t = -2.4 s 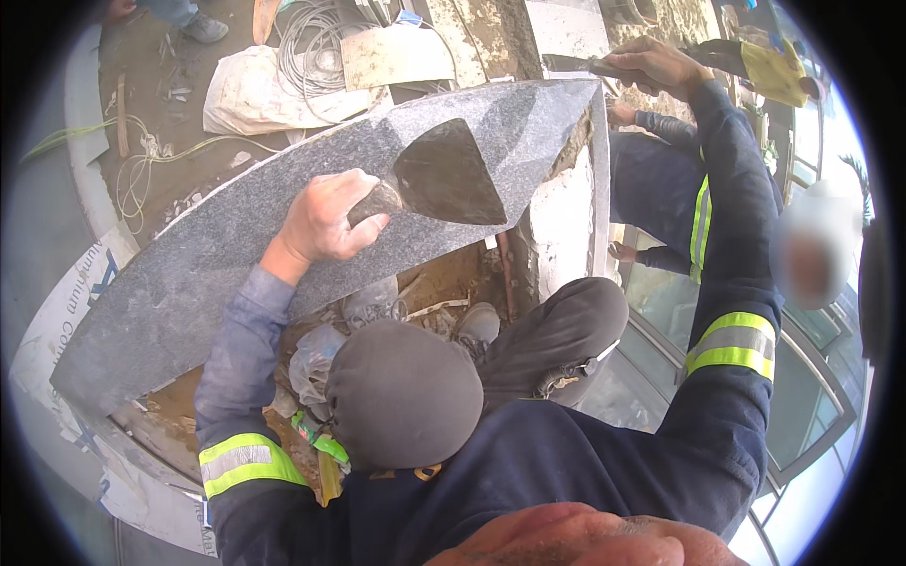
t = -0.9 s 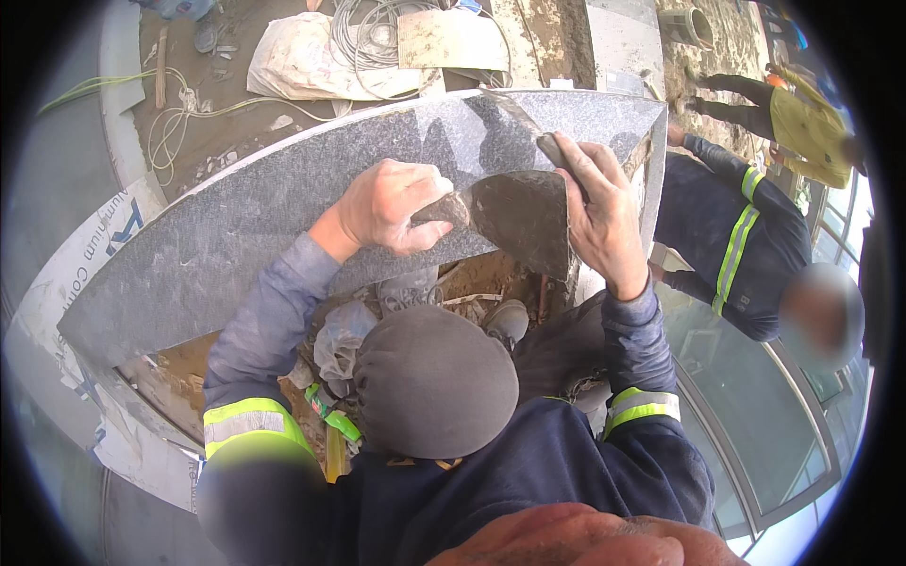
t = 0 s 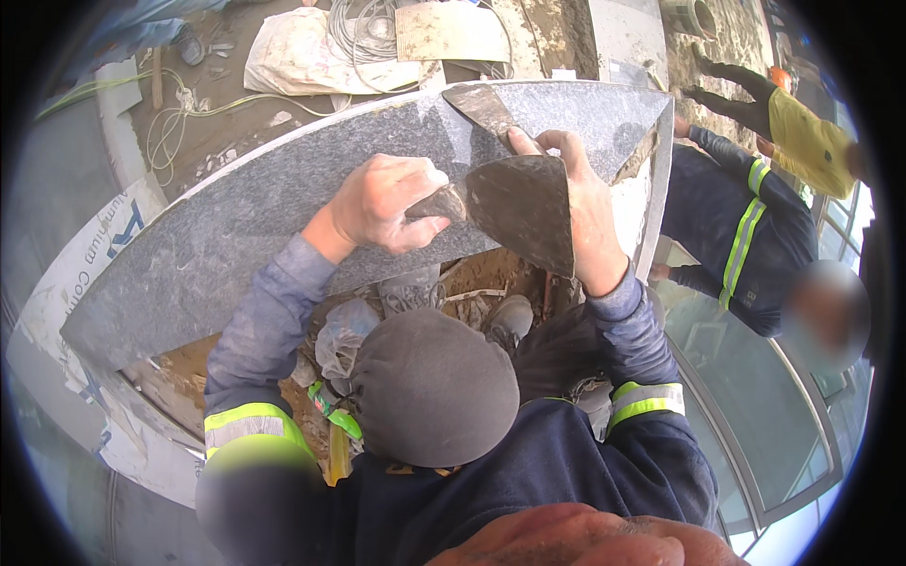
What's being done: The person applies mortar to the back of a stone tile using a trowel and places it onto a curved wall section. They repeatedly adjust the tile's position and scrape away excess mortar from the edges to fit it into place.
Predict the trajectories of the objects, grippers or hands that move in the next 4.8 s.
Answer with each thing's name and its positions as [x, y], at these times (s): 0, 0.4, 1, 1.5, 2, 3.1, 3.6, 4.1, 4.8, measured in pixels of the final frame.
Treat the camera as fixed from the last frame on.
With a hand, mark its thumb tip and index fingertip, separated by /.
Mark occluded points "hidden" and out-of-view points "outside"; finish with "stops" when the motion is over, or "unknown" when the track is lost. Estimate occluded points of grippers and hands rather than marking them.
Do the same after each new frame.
dark wide-bladed mortar trowel: [503, 208] [504, 206] [498, 203] [493, 204] [495, 203] [510, 199] [503, 200] [467, 198] [446, 198]
metal putty knife scraper: [498, 123] [506, 125] [464, 127] [450, 146] [461, 134] [564, 67] [643, 52] [606, 128] [594, 127]
left hand: [437, 220]/[441, 186] [439, 220]/[444, 184] [436, 218]/[439, 180] [435, 219]/[438, 181] [434, 220]/[438, 181] [441, 216]/[442, 180] [439, 216]/[441, 180] [433, 213]/[428, 177] [424, 215]/[420, 175]
right hand: [534, 180]/[518, 133] [535, 186]/[526, 144] [504, 189]/[482, 140] [483, 219]/[477, 174] [502, 201]/[482, 162] [595, 69]/[563, 55] [679, 80]/[660, 46] [597, 167]/[616, 134] [601, 166]/[601, 140]

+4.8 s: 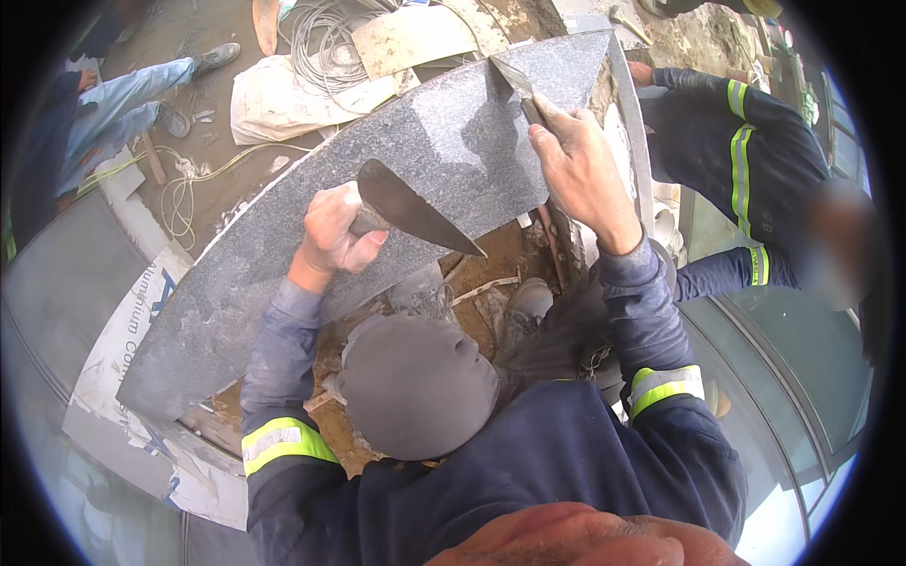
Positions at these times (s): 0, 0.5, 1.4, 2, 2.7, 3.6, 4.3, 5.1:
dark wide-bladed mortar trowel: [401, 209] [328, 212] outside outside [240, 519] hidden hidden hidden
metal putty knife scraper: [522, 95] [355, 191] outside outside outside hidden hidden hidden
left hand: [384, 230]/[372, 195] [346, 224]/[335, 203] outside outside [302, 559]/[312, 539] unknown
right hand: [540, 131]/[538, 105] [384, 241]/[382, 205] outside unknown

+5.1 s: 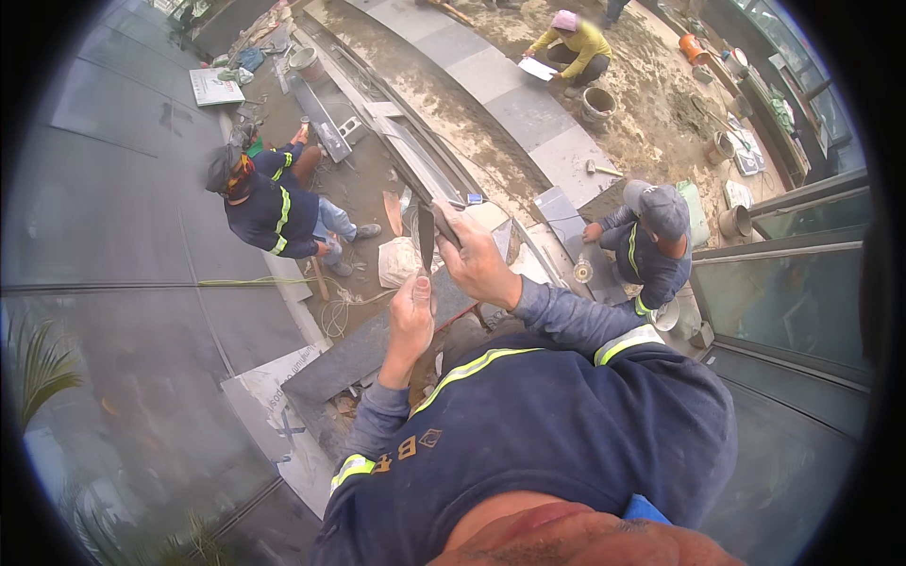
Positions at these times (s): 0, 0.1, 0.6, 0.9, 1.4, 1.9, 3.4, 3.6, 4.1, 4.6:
dark wide-bladed mortar trowel: [426, 245] [411, 231] [399, 212] [403, 199] [430, 156] [426, 158] [383, 201] [379, 191] [401, 185] [413, 180]
metal putty knife scraper: [435, 215] [438, 231] [426, 218] [430, 203] [456, 144] [478, 96] hidden hidden hidden hidden
left hand: [408, 273]/[420, 294] [409, 266]/[421, 289] [406, 244]/[419, 266] [408, 218]/[427, 241] [435, 171]/[450, 199] [420, 168]/[431, 200] [376, 223]/[389, 247] [377, 213]/[389, 240] [388, 201]/[402, 229] [399, 199]/[412, 226]
right hand: [447, 239]/[447, 193] [444, 250]/[442, 208] [439, 239]/[435, 207] [448, 223]/[445, 187] [471, 169]/[469, 132] [488, 128]/[486, 102] [636, 264]/[634, 268] [632, 258]/[629, 260] [636, 255]/[633, 258] [643, 248]/[636, 254]

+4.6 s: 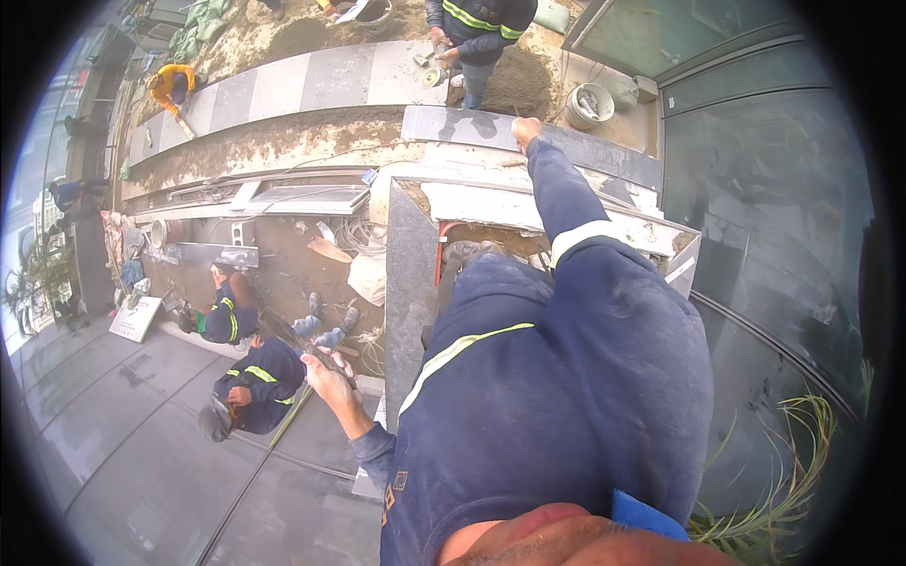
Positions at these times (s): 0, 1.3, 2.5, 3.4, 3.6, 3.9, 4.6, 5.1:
dark wide-bladed mortar trowel: [287, 337] [333, 301] [315, 316] [313, 321] [344, 309] [316, 331] [324, 312] [348, 309]
metal putty knife scraper: hidden [319, 263] [328, 264] [340, 294] [335, 276] [331, 286] [297, 293] [313, 299]
left hand: [295, 363]/[322, 357] [334, 332]/[362, 333] [327, 337]/[354, 338] [330, 345]/[358, 348] [360, 343]/[380, 341] [341, 358]/[366, 351] [345, 338]/[365, 345] [369, 330]/[389, 322]
right hand: [497, 127]/[498, 136] [347, 294]/[337, 268] [347, 288]/[332, 264] [361, 300]/[344, 286] [352, 282]/[347, 281] [361, 298]/[346, 286] [351, 303]/[323, 293] [363, 302]/[343, 293]

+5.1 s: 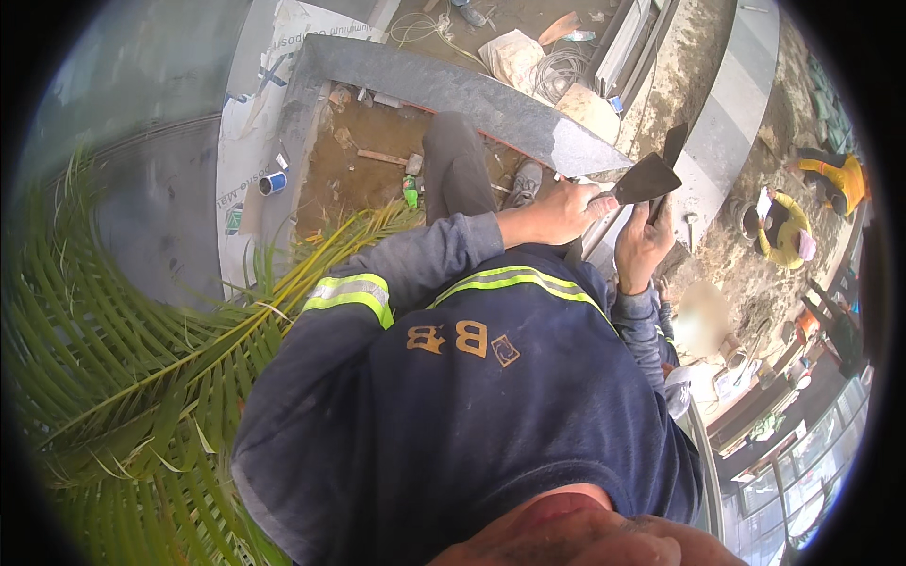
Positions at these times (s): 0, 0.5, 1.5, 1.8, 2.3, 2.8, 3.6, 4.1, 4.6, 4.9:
dark wide-bladed mortar trowel: [641, 183] [555, 80] [538, 46] [565, 43] [560, 52] [512, 14] [534, 16] [537, 16] [530, 50] [541, 49]
metal putty knife scraper: [671, 150] [583, 114] [575, 126] [673, 142] [618, 99] [570, 88] [563, 86] [532, 71] [544, 36] [566, 38]
left hand: [612, 195]/[591, 200] [526, 99]/[509, 122] [506, 83]/[486, 99] [537, 87]/[517, 84] [525, 104]/[509, 73] [508, 83]/[495, 73] [523, 89]/[512, 70] [520, 85]/[510, 64] [519, 92]/[513, 78] [534, 87]/[521, 73]
right hand: [638, 203]/[654, 184] [569, 153]/[586, 129] [564, 161]/[607, 142] [658, 189]/[650, 152] [613, 147]/[589, 131] [573, 139]/[547, 123] [577, 131]/[548, 130] [553, 106]/[526, 118] [554, 67]/[524, 83] [575, 67]/[543, 79]

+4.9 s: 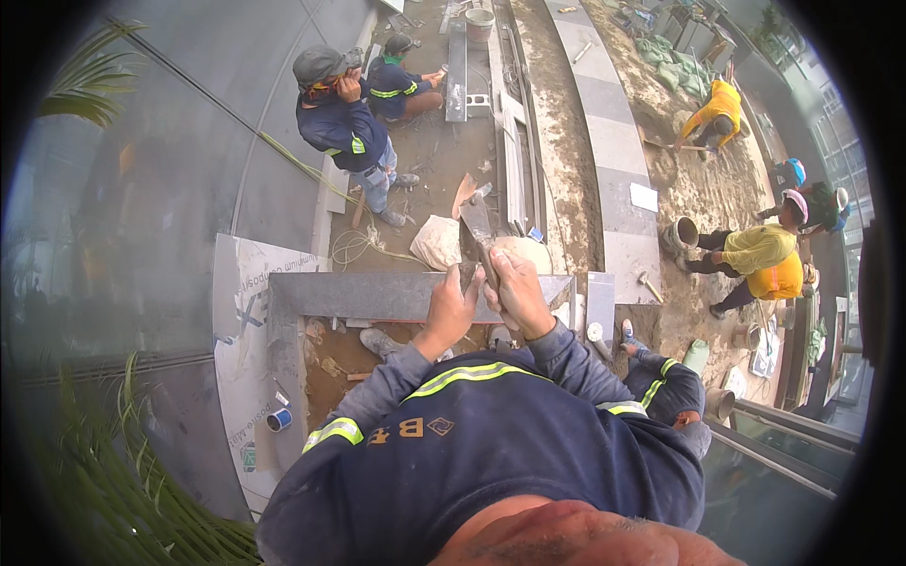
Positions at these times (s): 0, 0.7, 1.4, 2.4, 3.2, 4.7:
dark wide-bladed mortar trowel: [469, 246] [470, 229] [443, 212] [433, 227] [455, 236] [430, 243]
metal putty knife scraper: [481, 233] [504, 232] [477, 250] [498, 243] [485, 240] [472, 281]
left hand: [477, 276]/[464, 270] [474, 274]/[461, 267] [460, 270]/[450, 255] [443, 268]/[435, 274] [471, 286]/[456, 271] [461, 291]/[443, 283]
right hand: [496, 251]/[480, 270] [515, 252]/[496, 269] [496, 261]/[481, 273] [512, 264]/[497, 281] [495, 260]/[485, 279] [491, 301]/[482, 324]

